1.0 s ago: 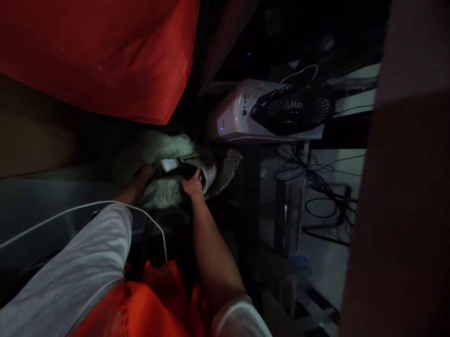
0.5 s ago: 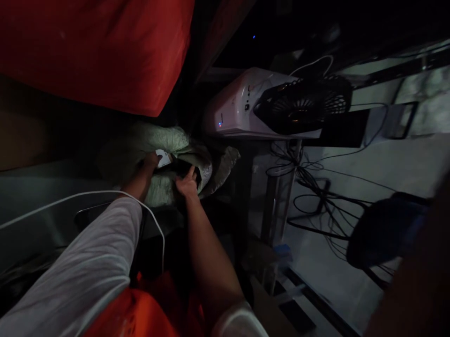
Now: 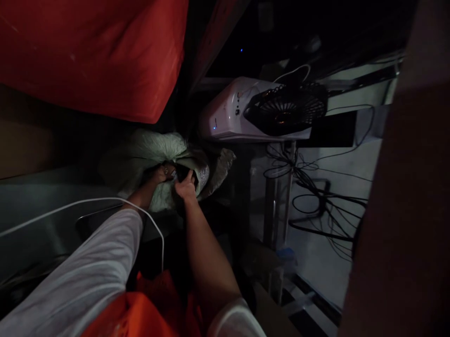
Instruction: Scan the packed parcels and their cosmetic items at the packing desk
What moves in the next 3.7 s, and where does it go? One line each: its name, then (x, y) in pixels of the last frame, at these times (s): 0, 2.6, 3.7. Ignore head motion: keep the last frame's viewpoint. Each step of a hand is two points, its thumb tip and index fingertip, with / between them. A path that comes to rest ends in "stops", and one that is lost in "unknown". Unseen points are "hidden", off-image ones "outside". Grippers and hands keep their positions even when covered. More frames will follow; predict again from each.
left hand: (173, 174)/(169, 173) (157, 168)/(150, 161) (159, 147)/(150, 145)

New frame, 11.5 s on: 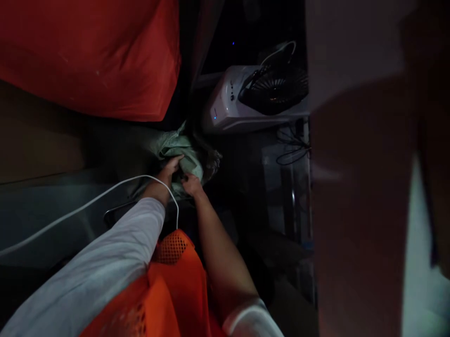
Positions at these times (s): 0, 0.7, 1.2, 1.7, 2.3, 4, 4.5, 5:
green woven sack: (176, 157) (179, 153) (186, 154) (185, 153) (180, 181) hidden (172, 162) (173, 168)
left hand: (188, 152)/(188, 157) (201, 144)/(201, 142) (185, 157)/(183, 152) (181, 161)/(179, 155) (135, 225)/(143, 180) unknown
right hand: (183, 179)/(183, 174) (187, 177)/(204, 169) (185, 174)/(201, 166) (184, 174)/(200, 166) (155, 247)/(181, 185) unknown

